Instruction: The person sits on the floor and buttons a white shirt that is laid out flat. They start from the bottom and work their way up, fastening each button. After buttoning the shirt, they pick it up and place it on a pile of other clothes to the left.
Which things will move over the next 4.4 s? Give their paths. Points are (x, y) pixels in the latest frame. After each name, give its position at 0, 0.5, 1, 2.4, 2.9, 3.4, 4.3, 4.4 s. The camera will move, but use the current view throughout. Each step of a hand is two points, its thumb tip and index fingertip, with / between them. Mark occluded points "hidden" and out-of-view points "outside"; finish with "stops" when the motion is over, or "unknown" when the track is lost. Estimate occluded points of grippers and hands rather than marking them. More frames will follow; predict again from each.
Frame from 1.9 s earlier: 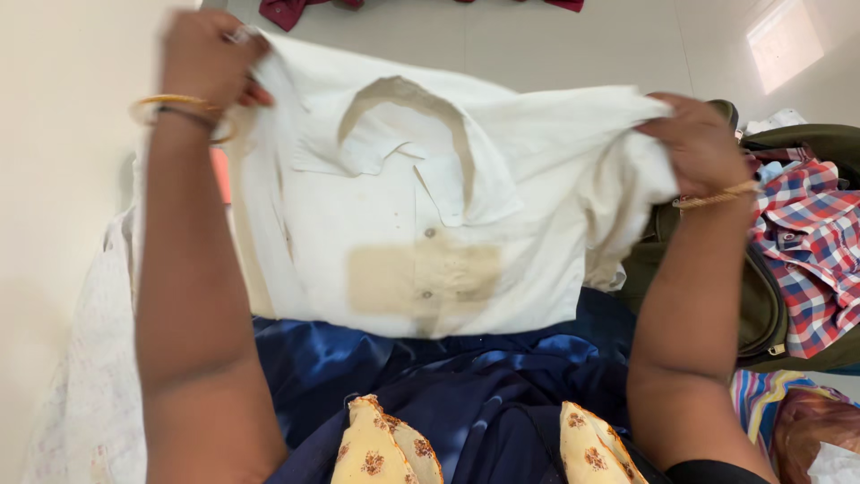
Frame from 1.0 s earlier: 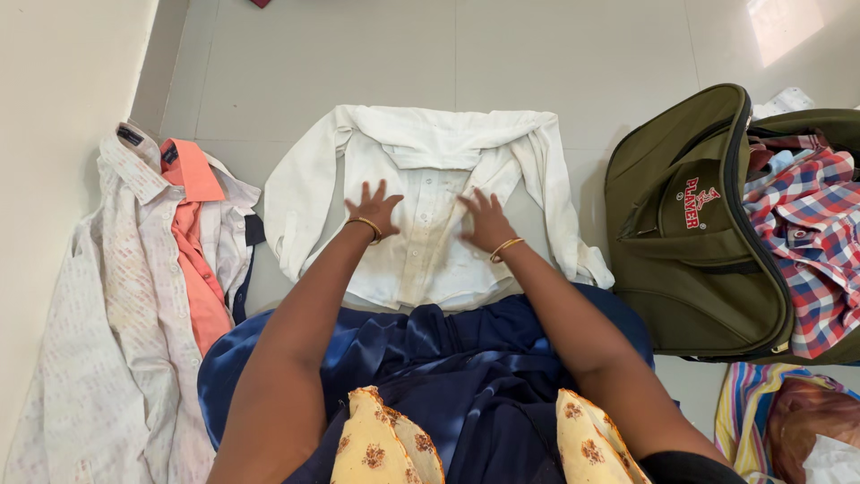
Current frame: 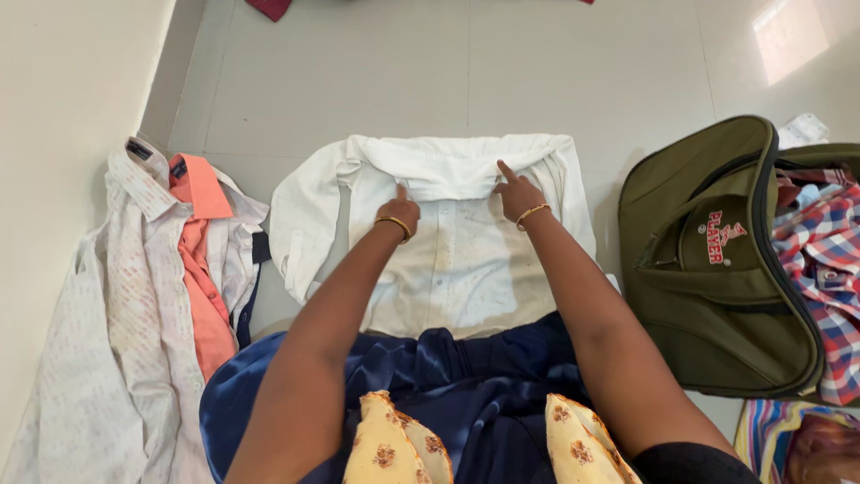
white long-sleeved button-up shirt: (443, 237) (444, 237) (444, 226) (450, 203) (449, 206) (454, 201) (453, 208) (454, 211)
left hand: (410, 220)/(411, 218) (428, 161)/(419, 155) (431, 173)/(420, 145) (437, 260)/(429, 207) (428, 256)/(421, 223) (398, 311)/(396, 285) (429, 332)/(432, 316) (430, 333)/(434, 321)
right hand: (515, 209)/(499, 197) (502, 160)/(503, 148) (475, 178)/(472, 142) (467, 232)/(480, 200) (488, 246)/(488, 227) (498, 299)/(487, 268) (514, 321)/(506, 317) (510, 322)/(511, 315)

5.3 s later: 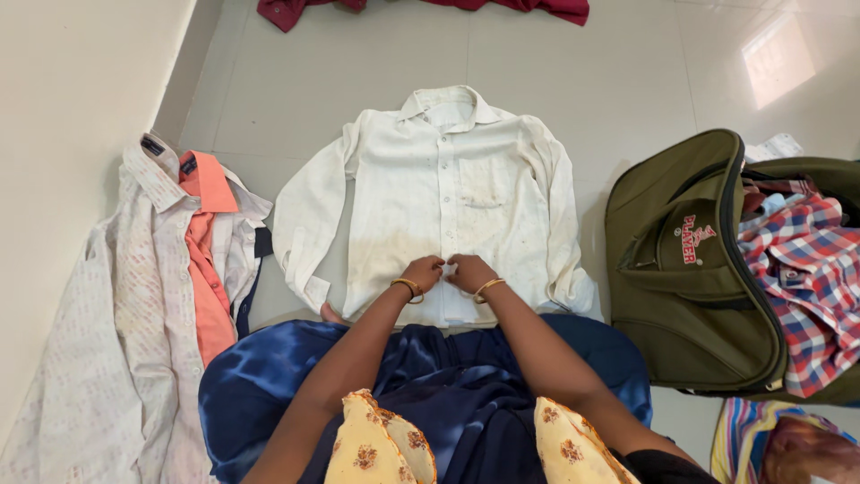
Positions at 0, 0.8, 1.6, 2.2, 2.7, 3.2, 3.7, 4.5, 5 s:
right hand: (447, 279)/(450, 264) (437, 275)/(450, 268) (446, 276)/(455, 271) (442, 264)/(448, 265) (444, 262)/(447, 262) (449, 266)/(456, 269) (447, 263)/(452, 274) stops

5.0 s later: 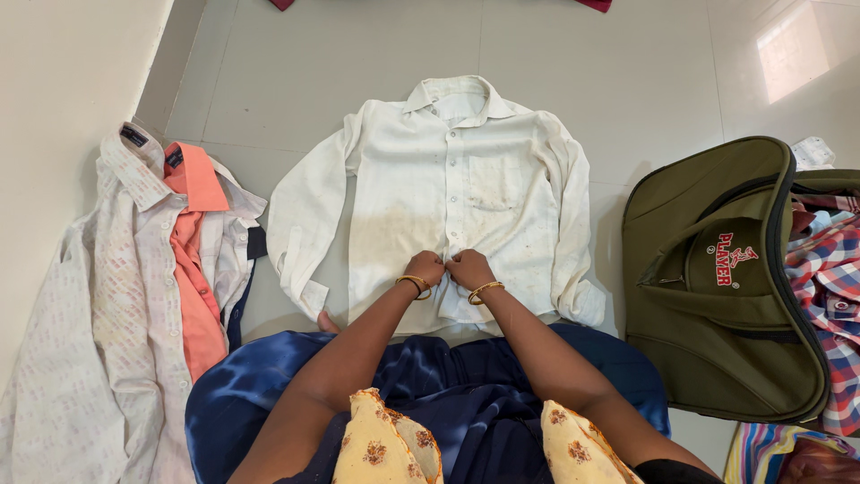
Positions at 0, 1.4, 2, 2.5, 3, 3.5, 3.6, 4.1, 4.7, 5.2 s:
left hand: (440, 268)/(441, 273) (442, 267)/(444, 272) (448, 264)/(444, 267) (436, 255)/(431, 258) (435, 273)/(442, 270) (392, 257)/(399, 219) (388, 258)/(395, 215) (427, 249)/(422, 222) (445, 302)/(434, 237) (432, 264)/(429, 245)
right hand: (448, 263)/(453, 276) (450, 263)/(453, 273) (445, 255)/(450, 265) (463, 242)/(463, 244) (464, 273)/(460, 255) (495, 259)/(503, 238) (494, 262)/(505, 237) (494, 237)/(490, 220) (482, 256)/(472, 236) (446, 254)/(453, 237)

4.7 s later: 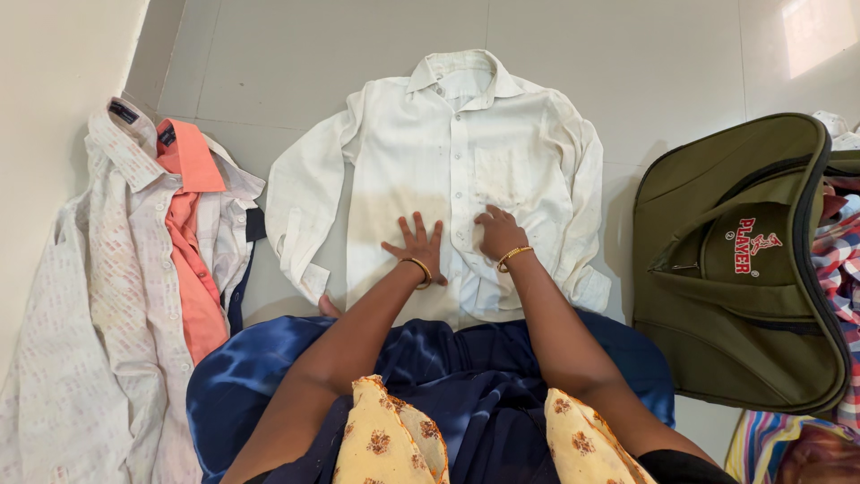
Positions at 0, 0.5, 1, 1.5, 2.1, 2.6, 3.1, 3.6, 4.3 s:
left hand: (448, 287)/(438, 221) (436, 248)/(432, 228) (448, 241)/(449, 238) (447, 243)/(449, 237) (454, 242)/(452, 236) (454, 238)/(448, 243) (450, 242)/(448, 243) (448, 236)/(446, 238) (450, 233)/(447, 234)
right hand: (487, 241)/(477, 220) (450, 238)/(457, 221) (453, 250)/(461, 238) (461, 243)/(462, 237) (460, 234)/(465, 236) (459, 234)/(462, 235) (460, 238)/(466, 237) (456, 235)/(462, 239) (455, 230)/(457, 232)

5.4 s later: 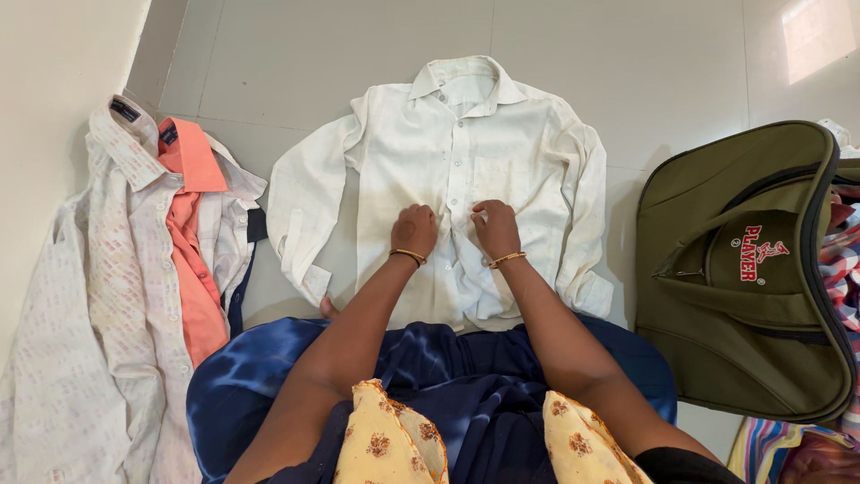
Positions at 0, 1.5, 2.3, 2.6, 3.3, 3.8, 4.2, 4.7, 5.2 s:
white long-sleeved button-up shirt: (453, 202) (460, 205) (459, 225) (455, 225) (459, 223) (460, 226) (457, 227) (459, 238) (458, 239)
left hand: (432, 218)/(429, 220) (429, 316)/(425, 242) (426, 322)/(423, 279) (424, 293)/(421, 277) (378, 264)/(379, 216) (450, 293)/(439, 282) (430, 285)/(430, 282) (428, 307)/(429, 300) (443, 262)/(436, 255)
right hand: (474, 217)/(477, 211) (494, 310)/(475, 255) (496, 328)/(485, 286) (488, 316)/(484, 287) (521, 294)/(520, 245) (461, 305)/(470, 281) (484, 299)/(486, 291) (486, 327)/(487, 307) (451, 271)/(457, 249)

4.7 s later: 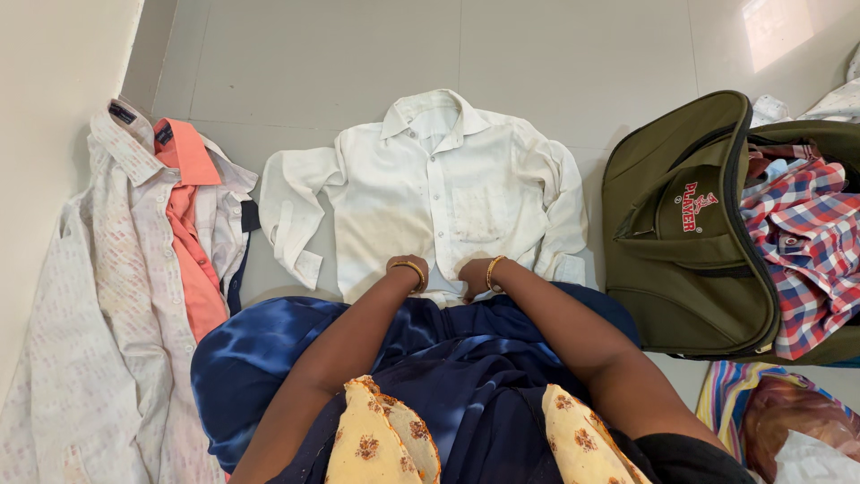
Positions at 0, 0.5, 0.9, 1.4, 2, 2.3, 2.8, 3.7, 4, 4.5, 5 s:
left hand: (413, 286)/(414, 281) (424, 245)/(418, 240) (416, 248)/(413, 247) (414, 246)/(415, 247) (417, 246)/(417, 248) (418, 246)/(417, 248) (431, 243)/(425, 244) (435, 241)/(431, 244) stops
right hand: (467, 303)/(469, 286) (432, 252)/(436, 232) (429, 255)/(436, 236) (443, 237)/(443, 235) (447, 236)/(456, 237) (451, 235)/(456, 239) (438, 235)/(446, 248) (441, 240)/(449, 240) stops

